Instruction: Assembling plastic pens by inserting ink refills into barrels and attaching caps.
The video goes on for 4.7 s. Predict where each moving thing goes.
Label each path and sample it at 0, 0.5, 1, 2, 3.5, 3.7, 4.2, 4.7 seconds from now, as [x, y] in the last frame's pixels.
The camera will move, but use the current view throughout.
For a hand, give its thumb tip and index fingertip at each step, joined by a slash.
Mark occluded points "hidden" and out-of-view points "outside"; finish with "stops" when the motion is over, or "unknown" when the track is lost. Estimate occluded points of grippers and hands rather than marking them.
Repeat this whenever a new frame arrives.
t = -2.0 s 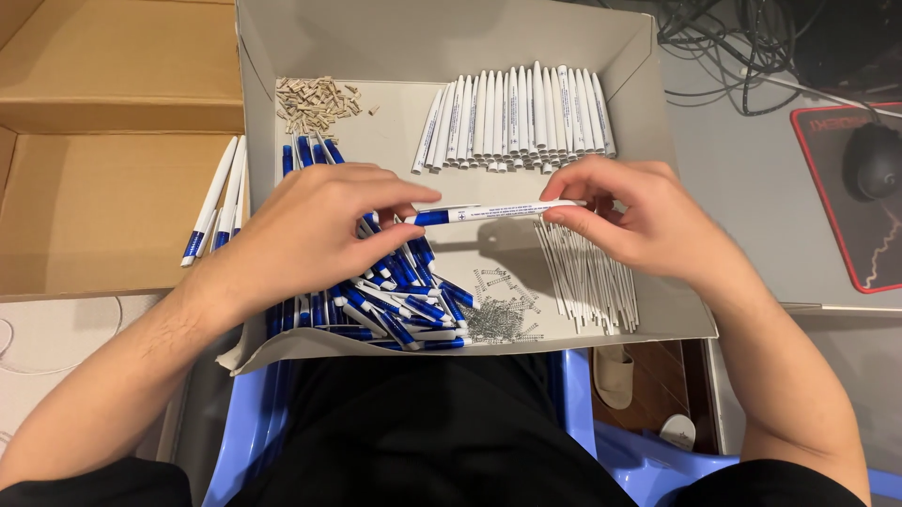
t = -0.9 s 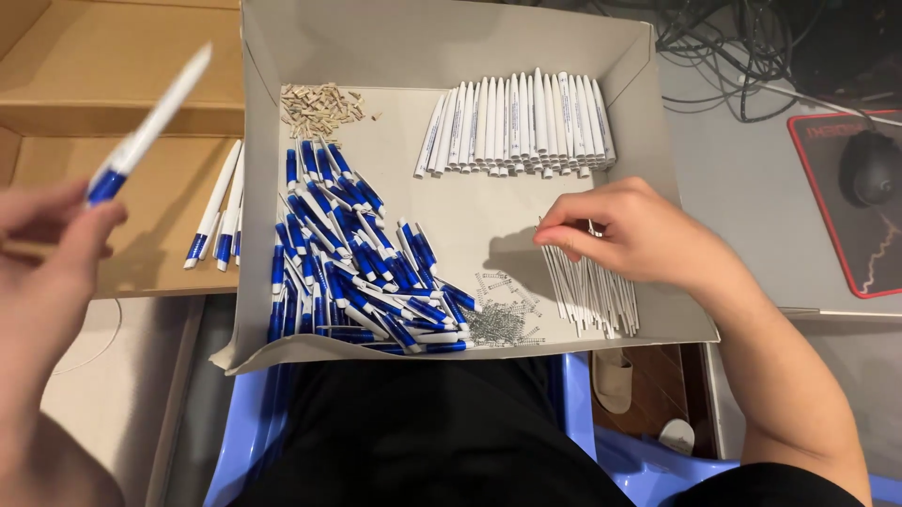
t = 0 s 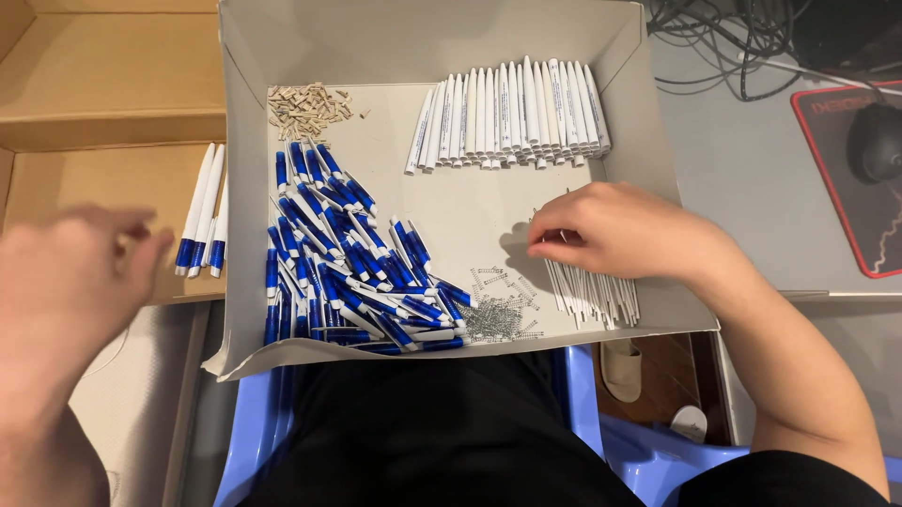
small metal spring: hidden hidden hidden [426, 210] [424, 185] [426, 178] [487, 178] [492, 195]
thin white ink refill: hidden hidden hidden hidden [530, 203] [508, 199] [500, 224] [490, 221]
left hand: [160, 237]/[150, 222] [444, 247]/[440, 249] [461, 272]/[464, 273] [397, 202]/[406, 207] [403, 187]/[403, 196] [407, 170]/[405, 177] [482, 190]/[490, 184] [481, 180]/[490, 201]
right hand: [537, 251]/[535, 255] [555, 271]/[563, 277] [555, 273]/[552, 272] [555, 267]/[547, 248] [533, 222]/[513, 155] [523, 201]/[506, 202] [504, 223]/[501, 236] [500, 222]/[492, 227]

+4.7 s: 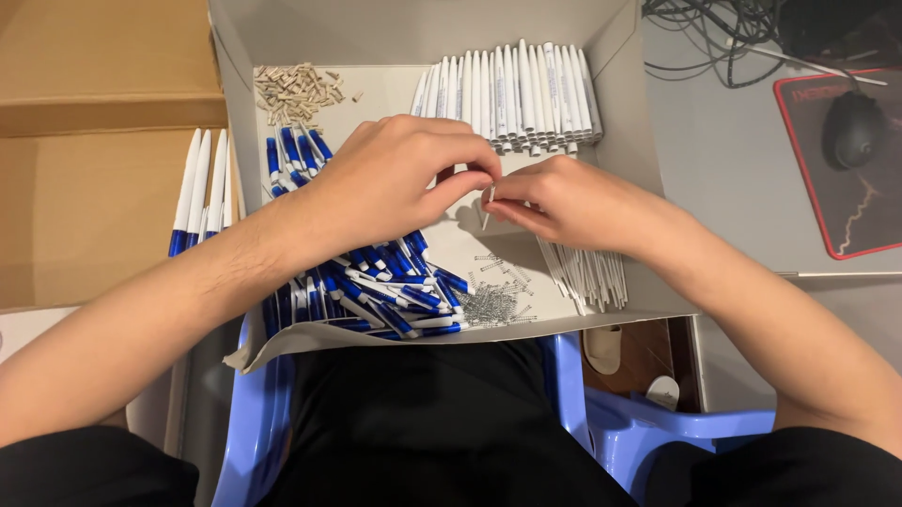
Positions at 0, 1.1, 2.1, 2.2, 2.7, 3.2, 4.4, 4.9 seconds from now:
small metal spring: [493, 186] [492, 183] [493, 200] [493, 202] [489, 205] [494, 207] [495, 205] hidden
white pen barrel: hidden hidden hidden hidden hidden [421, 123] [516, 126] [511, 152]
left hand: [483, 171]/[491, 193] [485, 170]/[487, 183] [484, 187]/[486, 207] [484, 193]/[485, 210] [481, 206]/[488, 218] [429, 113]/[432, 98] [510, 171]/[505, 165] [499, 184]/[510, 182]
right hand: [498, 211]/[489, 216] [499, 214]/[488, 218] [496, 215]/[492, 224] [497, 218]/[489, 224] [500, 220]/[498, 232] [494, 230]/[495, 232] [501, 228]/[493, 223] [500, 226]/[498, 229]

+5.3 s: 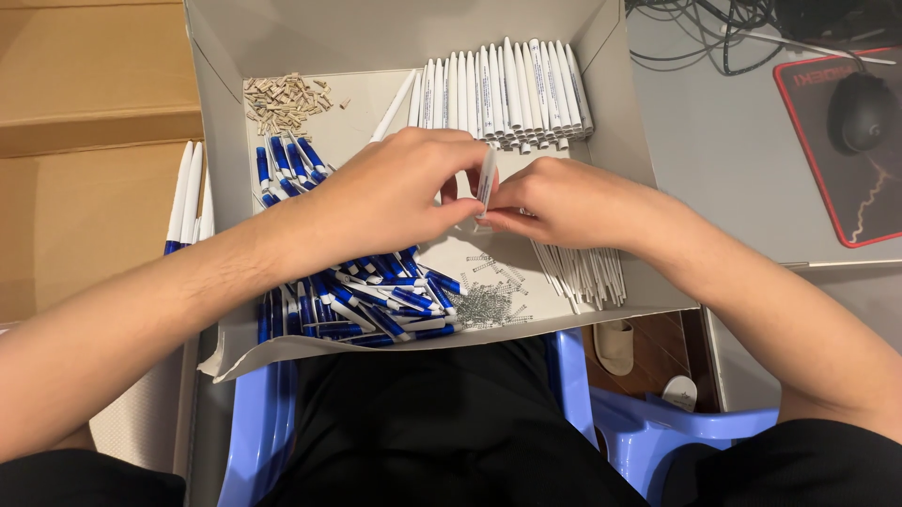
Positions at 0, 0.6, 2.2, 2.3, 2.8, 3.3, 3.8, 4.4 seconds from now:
white pen barrel: [486, 180] [471, 214] [515, 162] [528, 172] [535, 195] [533, 196] [528, 202] [525, 213]
left hand: [481, 210]/[474, 204] [467, 228]/[476, 218] [342, 38]/[354, 38] [320, 64]/[328, 61] [286, 115]/[305, 129] [293, 107]/[298, 113] [378, 153]/[388, 155] [364, 200]/[371, 222]
right hand: [488, 225]/[493, 228] [489, 237]/[504, 237] [507, 191]/[497, 194] [512, 198]/[505, 198] [524, 213]/[510, 210] [521, 215]/[510, 216] [517, 222]/[511, 227] [515, 235]/[506, 234]

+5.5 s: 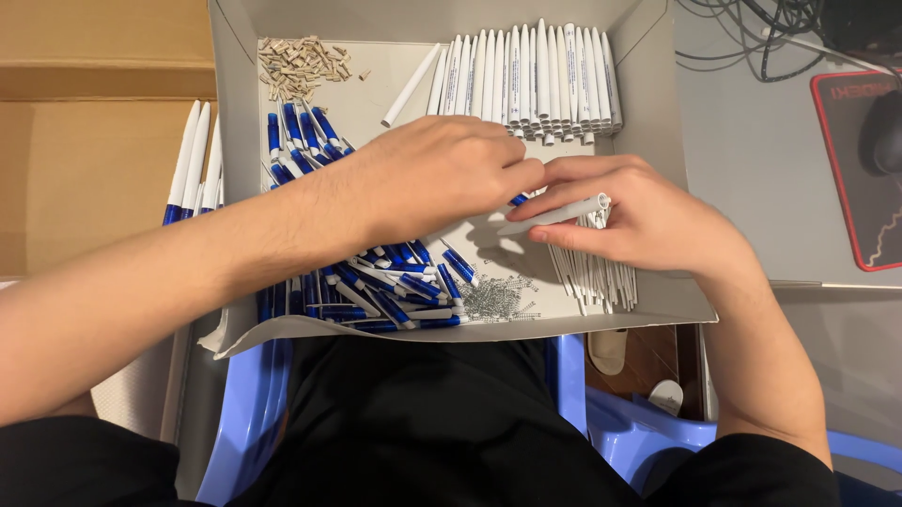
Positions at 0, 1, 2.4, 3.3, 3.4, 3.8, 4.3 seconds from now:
white pen barrel: [555, 215] [567, 206] [571, 205] [572, 211] [570, 206] [557, 195] [541, 199]
small beige plunger piece: hidden [514, 150] [525, 180] [527, 181] [526, 178] hidden hidden
blue pen cap with white clip: [519, 199] [522, 176] [526, 187] [526, 187] [525, 181] [509, 127] [510, 153]
left hand: [474, 183]/[505, 182] [513, 157]/[519, 145] [522, 185]/[525, 177] [530, 206]/[532, 188] [526, 192]/[532, 181] [501, 137]/[525, 113] [499, 153]/[524, 138]
right hand: [532, 237]/[513, 226] [538, 228]/[519, 206] [538, 228]/[521, 207] [539, 233]/[524, 220] [539, 230]/[525, 220] [546, 215]/[539, 227] [535, 225]/[529, 231]

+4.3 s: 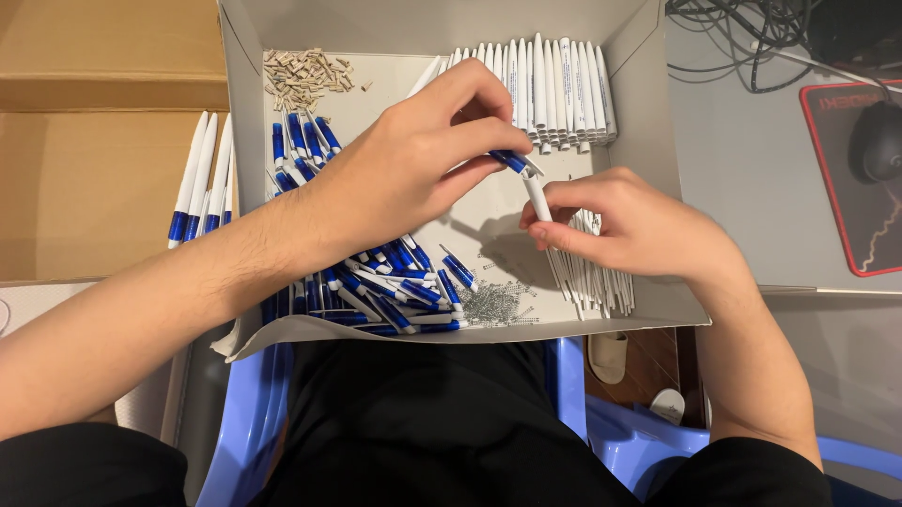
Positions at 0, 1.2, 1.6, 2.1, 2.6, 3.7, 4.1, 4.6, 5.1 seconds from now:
white pen barrel: [540, 206] [537, 207] [537, 206] [538, 206] [547, 193] [558, 185] [515, 188] [512, 189] [506, 192]
blue pen cap with white clip: [510, 161] [500, 163] [500, 163] [497, 167] [486, 183] hidden hidden hidden [428, 200]
left hand: [500, 160]/[524, 146] [488, 158]/[511, 154] [484, 154]/[509, 153] [484, 164]/[502, 162] [474, 199]/[478, 175] [484, 196]/[496, 182] [445, 205]/[457, 186] [449, 191]/[464, 187] [459, 220]/[471, 190]
right hand: [534, 230]/[529, 237] [533, 230]/[516, 235] [533, 229]/[515, 233] [535, 227]/[520, 231] [551, 198]/[546, 218] [561, 203]/[540, 183] [553, 201]/[538, 202] [560, 187]/[536, 215] [560, 182]/[552, 217]

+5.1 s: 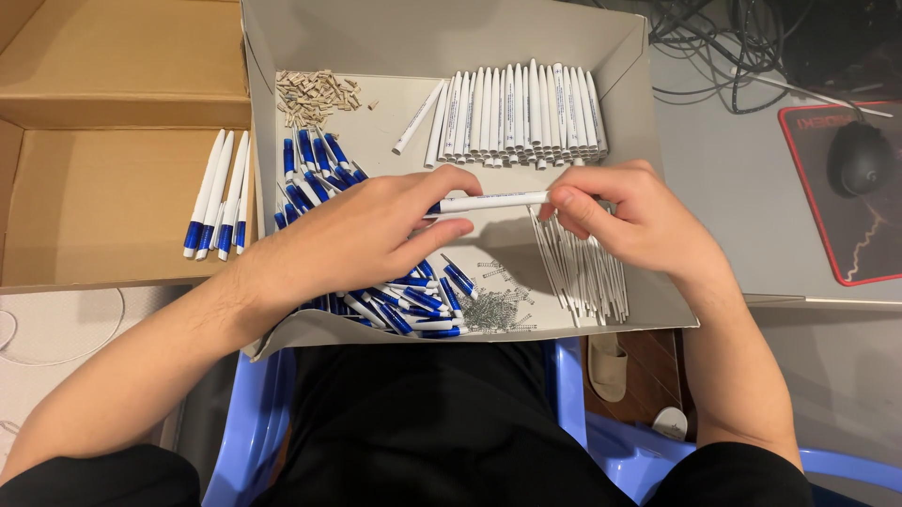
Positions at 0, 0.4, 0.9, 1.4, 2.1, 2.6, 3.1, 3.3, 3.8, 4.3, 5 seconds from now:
white pen barrel: [505, 201] [509, 204] [505, 215] [501, 218] [500, 221] [497, 223] [497, 224] [498, 223] [498, 225] [501, 232] [487, 193]
blue pen cap with white clip: [433, 208] [434, 209] [442, 219] [440, 222] [440, 224] [441, 225] [442, 225] [439, 230] [438, 233] [443, 235] [412, 205]
left hand: [462, 226]/[472, 199] [460, 216]/[470, 208] [469, 235]/[476, 216] [469, 239]/[474, 220] [466, 238]/[474, 219] [466, 244]/[475, 223] [466, 242]/[474, 224] [464, 233]/[479, 220] [464, 233]/[478, 223] [463, 244]/[478, 231] [428, 220]/[456, 209]
right hand: [554, 193]/[548, 225] [548, 205]/[541, 204] [553, 194]/[569, 246] [549, 205]/[555, 241] [546, 209]/[550, 241] [542, 217]/[533, 232] [540, 221]/[526, 225] [540, 224]/[529, 230] [537, 226]/[529, 236] [539, 227]/[529, 243] [549, 212]/[542, 244]

